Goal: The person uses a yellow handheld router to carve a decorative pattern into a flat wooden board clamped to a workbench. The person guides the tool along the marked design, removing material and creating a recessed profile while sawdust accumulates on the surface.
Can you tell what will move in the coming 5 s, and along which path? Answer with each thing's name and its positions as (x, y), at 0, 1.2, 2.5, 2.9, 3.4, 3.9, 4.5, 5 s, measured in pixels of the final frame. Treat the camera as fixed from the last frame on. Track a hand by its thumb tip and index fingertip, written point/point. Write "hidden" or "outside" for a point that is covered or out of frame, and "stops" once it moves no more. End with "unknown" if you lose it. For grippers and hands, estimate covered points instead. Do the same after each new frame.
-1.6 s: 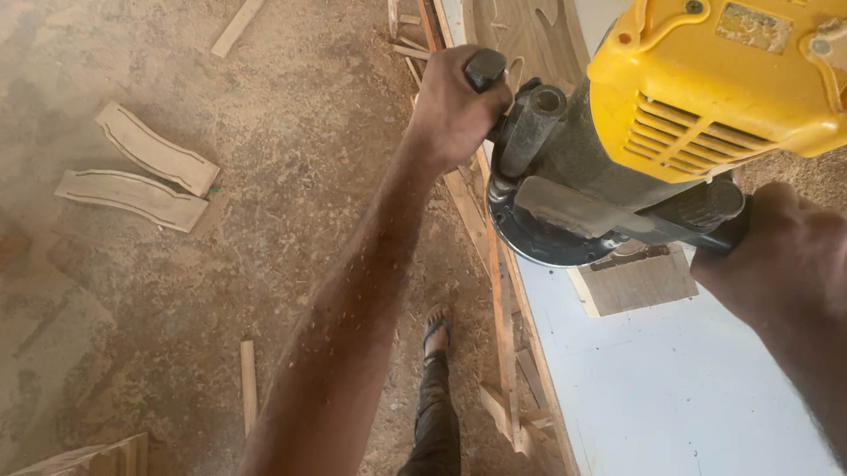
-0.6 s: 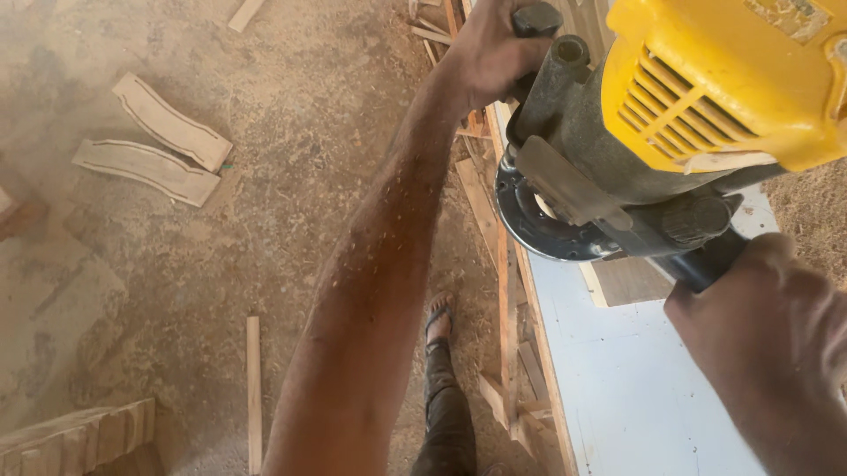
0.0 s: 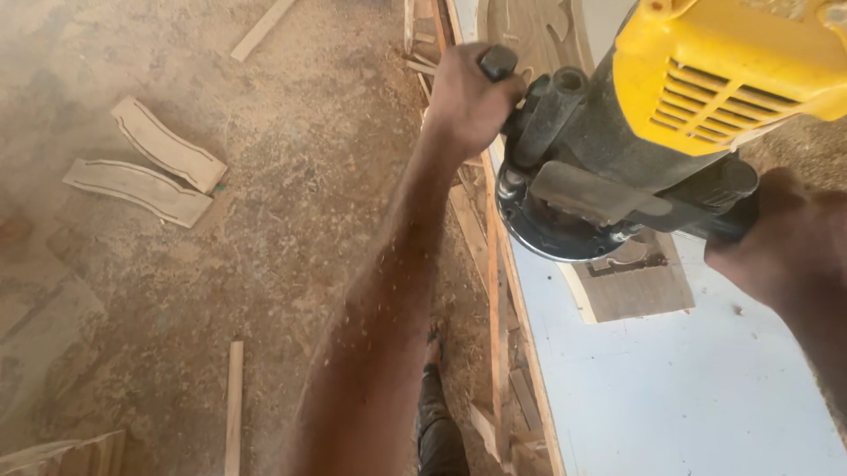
yellow and black handheld router: (651, 126) (675, 118) (639, 121) (615, 105) (612, 93) (648, 105) (639, 120) (632, 132)
left hand: (514, 89)/(509, 96) (523, 87)/(514, 89) (498, 98)/(491, 105) (490, 90)/(486, 96) (487, 75)/(479, 86) (516, 82)/(510, 89) (514, 93)/(508, 83) (478, 122)/(476, 131)
right hand: (720, 226)/(772, 215) (741, 199)/(786, 183) (723, 209)/(762, 220) (690, 183)/(740, 203) (684, 169)/(732, 188) (721, 195)/(760, 187) (721, 212)/(763, 207) (704, 189)/(730, 177)

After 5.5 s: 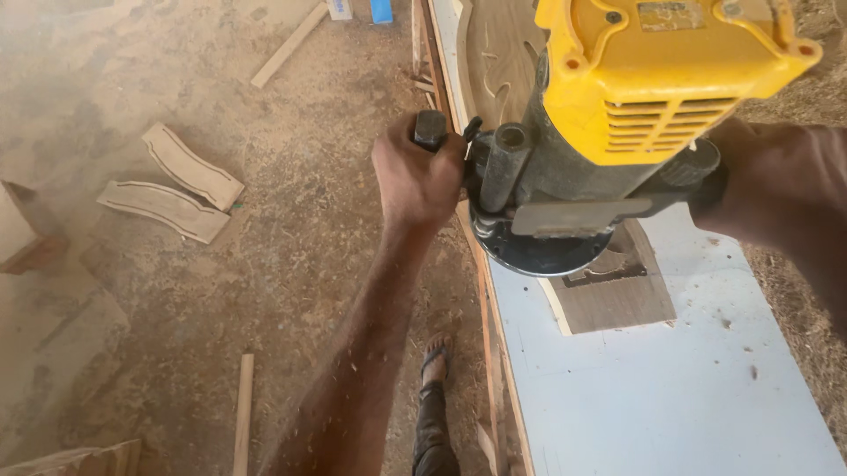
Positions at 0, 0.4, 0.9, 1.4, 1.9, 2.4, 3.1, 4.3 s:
yellow and black handheld router: (602, 132) (592, 149) (594, 148) (589, 136) (578, 156) (589, 145) (583, 139) (599, 137)
left hand: (447, 142)/(448, 153) (442, 140)/(440, 151) (441, 153)/(437, 162) (441, 143)/(436, 158) (432, 150)/(428, 163) (442, 153)/(429, 175) (445, 154)/(439, 170) (451, 149)/(446, 162)
right hand: (698, 187)/(721, 163) (696, 200)/(729, 202) (687, 198)/(705, 166) (700, 187)/(718, 173) (691, 196)/(718, 188) (696, 188)/(707, 159) (693, 193)/(710, 154) (693, 176)/(706, 142)

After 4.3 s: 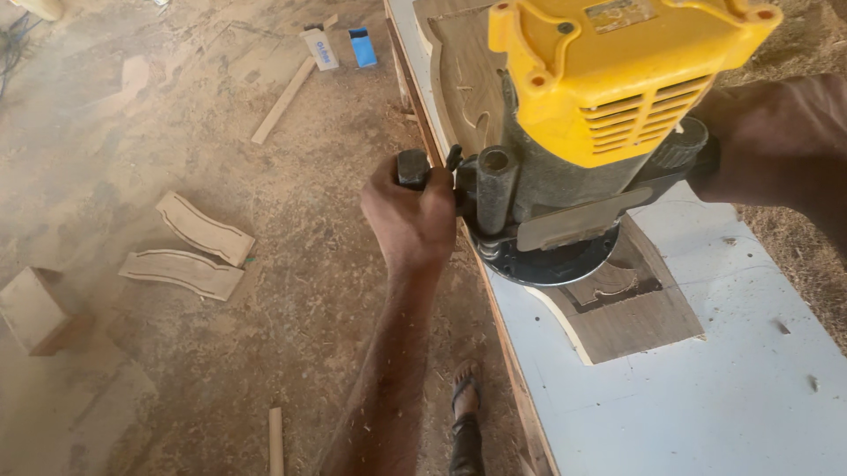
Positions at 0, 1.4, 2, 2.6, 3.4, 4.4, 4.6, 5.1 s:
yellow and black handheld router: (589, 139) (583, 167) (593, 178) (599, 179) (592, 176) (577, 174) stops
left hand: (435, 174)/(432, 189) (428, 187)/(430, 199) (430, 204)/(421, 226) (430, 212)/(424, 229) (430, 208)/(425, 225) (423, 207)/(420, 221) (423, 206)/(418, 223) (426, 202)/(421, 216)
right hand: (699, 163)/(706, 126) (729, 221)/(754, 192) (720, 190)/(744, 178) (731, 185)/(742, 176) (713, 197)/(708, 153) (712, 192)/(712, 146) (715, 193)/(717, 145) (716, 183)/(711, 150)

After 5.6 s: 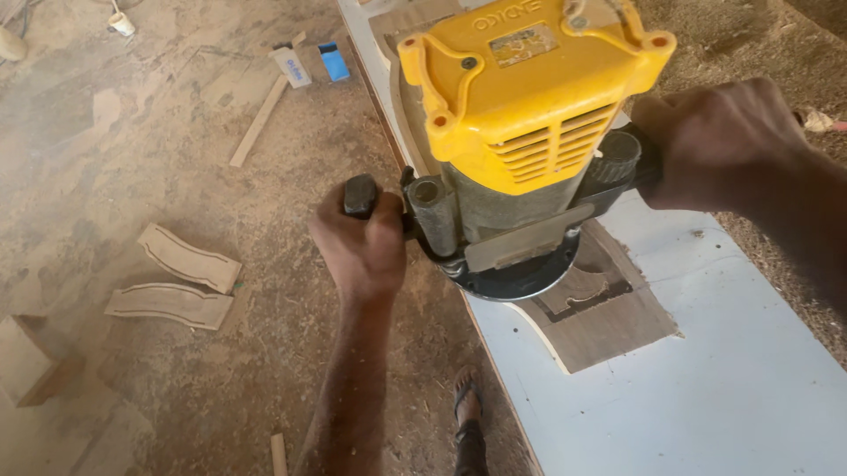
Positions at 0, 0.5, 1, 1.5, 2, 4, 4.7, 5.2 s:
yellow and black handheld router: (516, 159) (499, 173) (515, 168) (522, 172) (531, 173) (548, 152) (587, 140) (590, 143)
left hand: (385, 202)/(388, 212) (375, 210)/(374, 218) (385, 205)/(385, 218) (384, 213)/(382, 229) (384, 223)/(383, 239) (422, 252)/(416, 260) (415, 226)/(409, 236) (396, 211)/(393, 224)
right hand: (661, 162)/(667, 150) (640, 187)/(650, 165) (651, 181)/(657, 150) (659, 190)/(663, 165) (658, 170)/(670, 160) unknown

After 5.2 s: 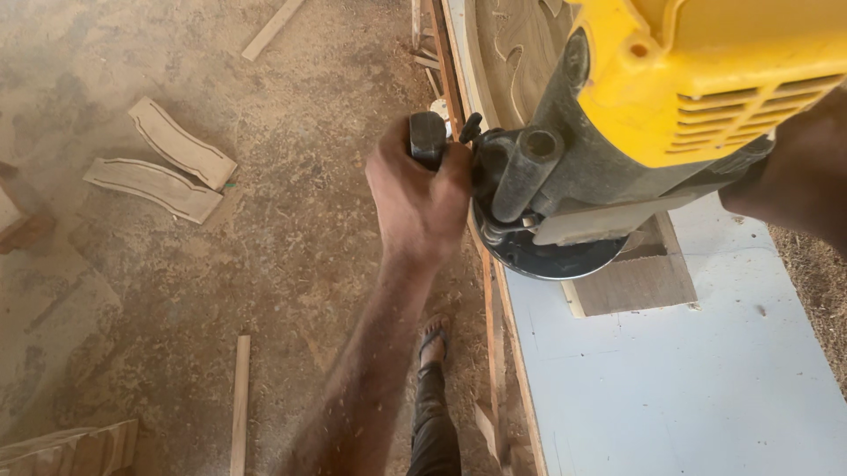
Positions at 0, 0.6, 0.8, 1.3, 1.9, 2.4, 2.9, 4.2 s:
yellow and black handheld router: (638, 132) (625, 125) (631, 123) (635, 126) (617, 131) (622, 142) (628, 150) (658, 146)
left hand: (449, 148)/(442, 159) (444, 142)/(440, 155) (446, 155)/(440, 165) (456, 174)/(450, 180) (448, 147)/(442, 158) (448, 153)/(439, 162) (448, 159)/(436, 174) (476, 160)/(470, 166)
right hand: (728, 154)/(735, 141) (721, 158)/(735, 157) (705, 111)/(720, 102) (691, 116)/(707, 90) (710, 178)/(736, 163) (719, 192)/(742, 168) (725, 195)/(752, 168) (712, 165)/(720, 110)

